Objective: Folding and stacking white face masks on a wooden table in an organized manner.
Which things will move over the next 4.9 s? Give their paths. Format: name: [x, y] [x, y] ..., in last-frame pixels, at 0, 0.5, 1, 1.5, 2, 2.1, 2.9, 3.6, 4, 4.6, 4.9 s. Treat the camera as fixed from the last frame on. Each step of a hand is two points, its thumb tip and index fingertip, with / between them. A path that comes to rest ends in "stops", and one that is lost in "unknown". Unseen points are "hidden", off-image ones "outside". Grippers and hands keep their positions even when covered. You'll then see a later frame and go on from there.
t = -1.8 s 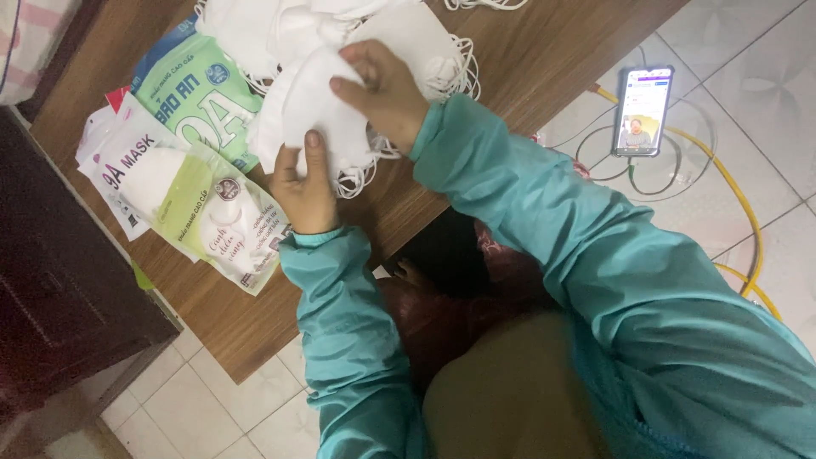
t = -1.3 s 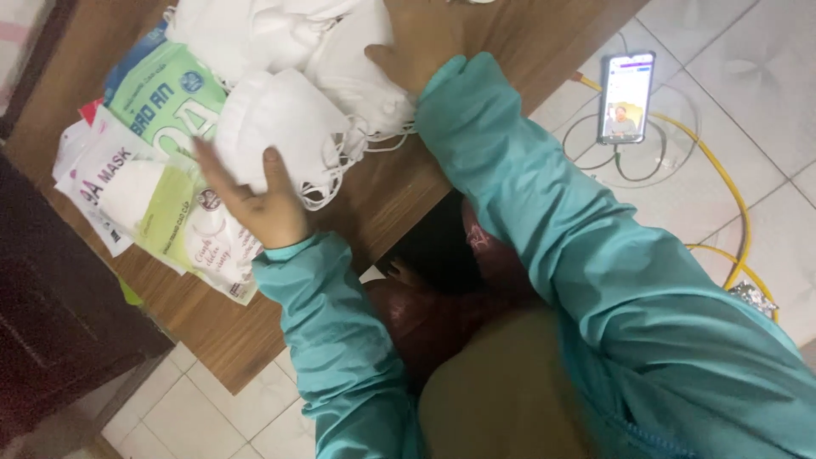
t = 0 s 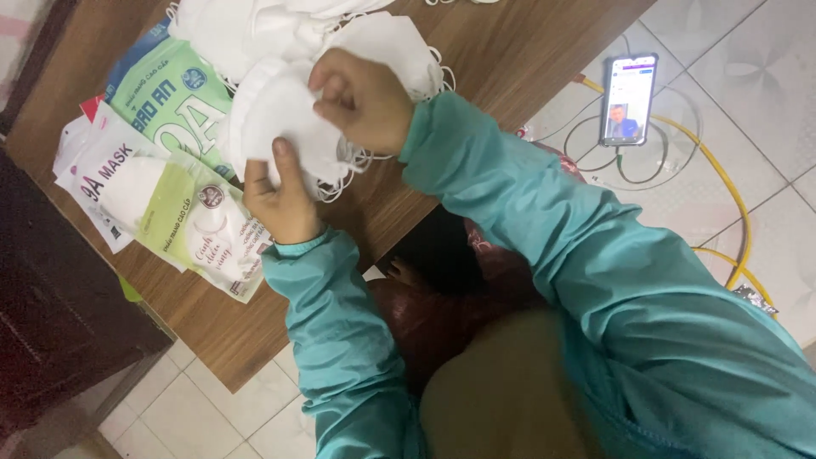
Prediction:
white face mask: [389, 48] [357, 64] [358, 70] [334, 58] [296, 127] [287, 129] [272, 132] hidden hidden hidden hidden
white face mask: hidden hidden hidden hidden [386, 42] [386, 42] [335, 52] [285, 124] [279, 134] [279, 134] hidden
white face mask: hidden hidden hidden hidden hidden hidden hidden [353, 64] [353, 64] [337, 59] [312, 97]
left hand: [279, 145]/[268, 133] [257, 152]/[211, 143] [264, 152]/[259, 135] [248, 152]/[243, 141] [267, 146]/[263, 135] [255, 149]/[253, 138] [249, 152]/[245, 137] [253, 152]/[225, 135] [256, 153]/[244, 138] [244, 158]/[234, 144] [253, 150]/[261, 139]
right hand: [319, 105]/[317, 90] [368, 58]/outside [391, 56]/[389, 30] [357, 32]/[352, 14] [336, 80]/[334, 75] [353, 64]/[363, 20] [347, 21]/outside [354, 77]/[371, 21] [359, 76]/[372, 1] [358, 3]/outside [326, 56]/[324, 27]

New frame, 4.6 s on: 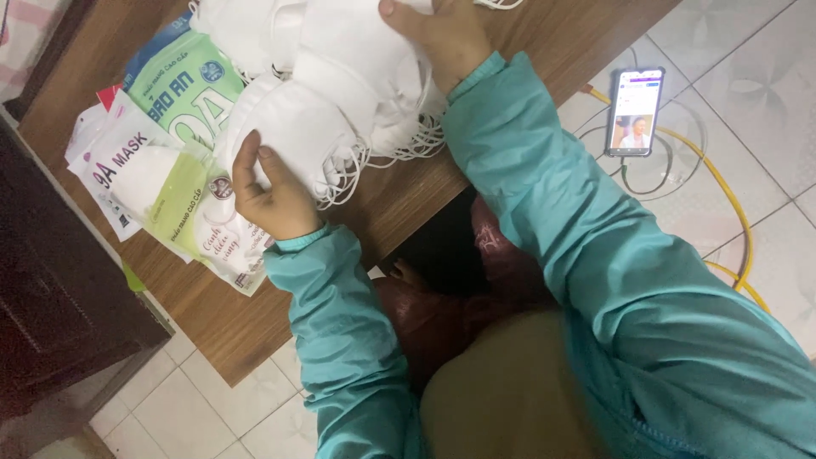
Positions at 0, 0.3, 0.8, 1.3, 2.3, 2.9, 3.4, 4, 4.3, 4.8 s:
stack of white face masks: [291, 138] [310, 137] [310, 145] [320, 140] [331, 146] [321, 140] [322, 136] [343, 144] [344, 146] [337, 146]
white face mask: [357, 57] [330, 94] [311, 135] hidden hidden hidden hidden hidden hidden hidden
white face mask: hidden hidden [346, 38] [324, 120] [332, 137] [318, 129] [318, 127] hidden hidden hidden
white face mask: hidden hidden hidden [454, 49] [454, 49] [386, 61] [348, 85] [262, 172] [276, 165] hidden
left hand: [261, 151]/[252, 137] [272, 143]/[279, 133] [268, 147]/[275, 169] [285, 146]/[287, 153] [295, 149]/[297, 170] [283, 147]/[286, 167] [285, 140]/[290, 168] [301, 136]/[308, 166] [299, 137]/[308, 123] [282, 140]/[286, 123]
right hand: [381, 4]/outside [347, 54]/[346, 27] [359, 35]/[361, 16] [328, 103]/[328, 68] [419, 29]/[423, 14] [421, 43]/[416, 7] [416, 15]/[416, 5] [357, 74]/[360, 69] [361, 91]/[356, 71] [365, 58]/[363, 56]

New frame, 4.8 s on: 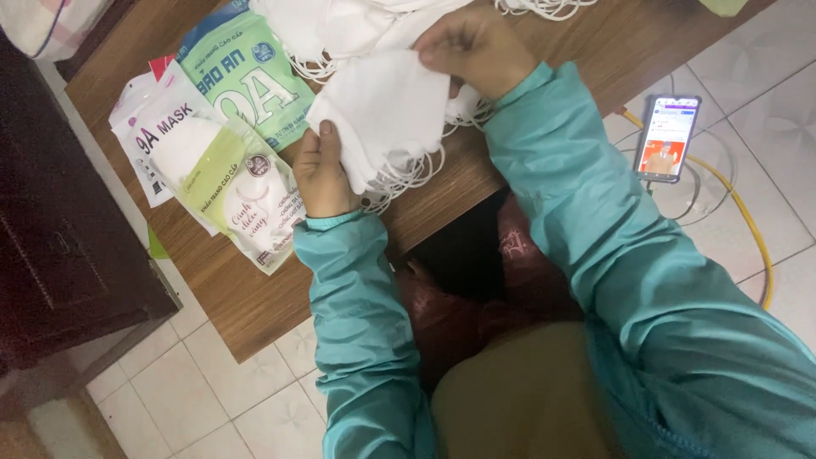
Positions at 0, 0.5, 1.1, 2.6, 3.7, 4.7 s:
stack of white face masks: [376, 138] [360, 129] [360, 132] [360, 132] [372, 135] [372, 142]
white face mask: [383, 108] [359, 116] [360, 123] [360, 123] hidden hidden
white face mask: hidden hidden [424, 61] [416, 60] [373, 110] hidden
white face mask: hidden hidden hidden hidden [449, 37] [374, 122]
right hand: [416, 55]/[414, 53] [430, 62]/[435, 30] [454, 44]/[465, 30] [441, 62]/[455, 33] [389, 92]/[387, 63] [385, 96]/[380, 64]

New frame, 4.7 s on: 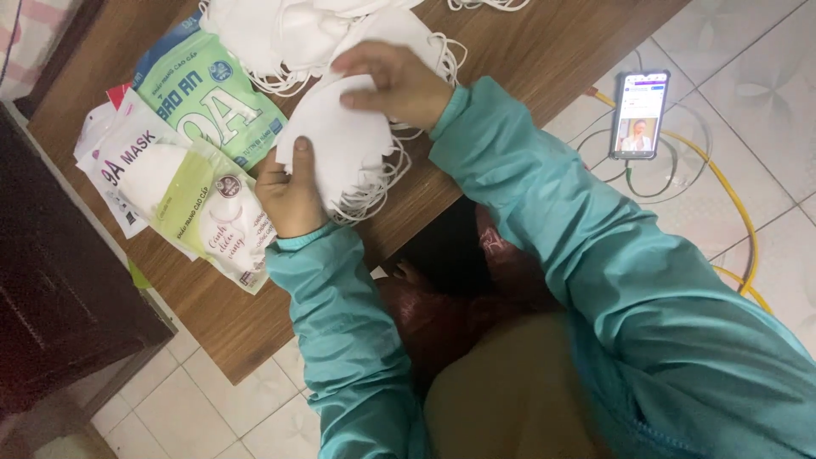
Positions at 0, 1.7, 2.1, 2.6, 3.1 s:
stack of white face masks: [337, 150] [316, 142] [329, 143] [297, 144] [320, 144]
white face mask: [337, 130] [312, 129] hidden hidden hidden
white face mask: hidden hidden [332, 107] [279, 128] hidden
white face mask: hidden hidden hidden [336, 45] [308, 106]
left hand: [300, 141]/[300, 132] [278, 143]/[261, 131] [289, 132]/[279, 117] [251, 155]/[211, 147] [293, 133]/[270, 120]

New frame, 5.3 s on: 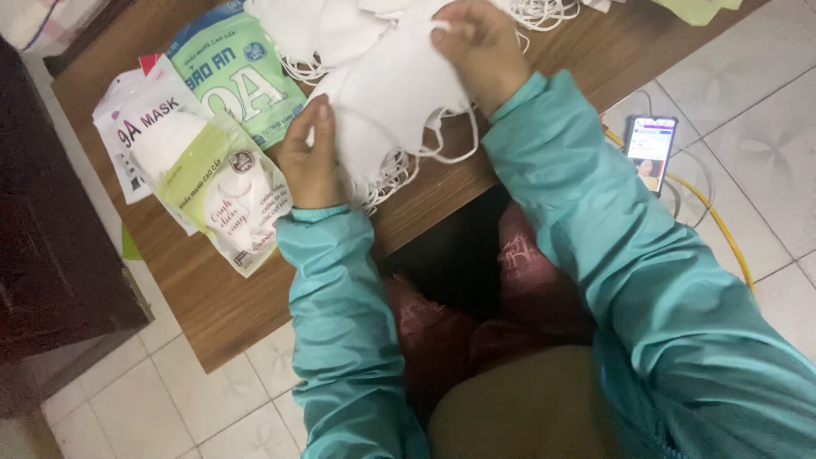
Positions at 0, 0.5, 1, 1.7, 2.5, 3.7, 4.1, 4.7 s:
stack of white face masks: [363, 134] [357, 127] [345, 131] [344, 148] [344, 148] [344, 148] [344, 148] [337, 131]
white face mask: [393, 89] [356, 109] [342, 114] hidden hidden hidden hidden hidden
white face mask: hidden [453, 39] [462, 34] [388, 88] [345, 108] hidden hidden hidden
white face mask: hidden hidden hidden hidden [403, 59] [347, 125] [344, 121] hidden
left hand: [325, 109]/[319, 98] [315, 114]/[310, 105] [305, 119]/[305, 107] [325, 110]/[338, 91] [302, 114]/[307, 95] [313, 129]/[322, 107] [326, 112]/[324, 106] [308, 121]/[287, 100]
right hand: [430, 32]/[438, 21] [471, 37]/outside outside [426, 57]/[431, 50] [431, 39]/[436, 40] unknown

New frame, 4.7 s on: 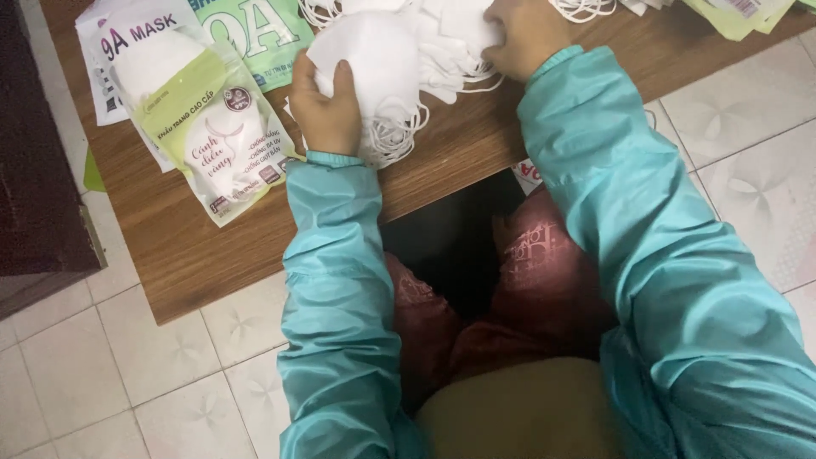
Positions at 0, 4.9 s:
left hand: [341, 65]/[324, 37] [306, 27]/[292, 25]
right hand: [487, 50]/[489, 13] [438, 52]/[460, 54]

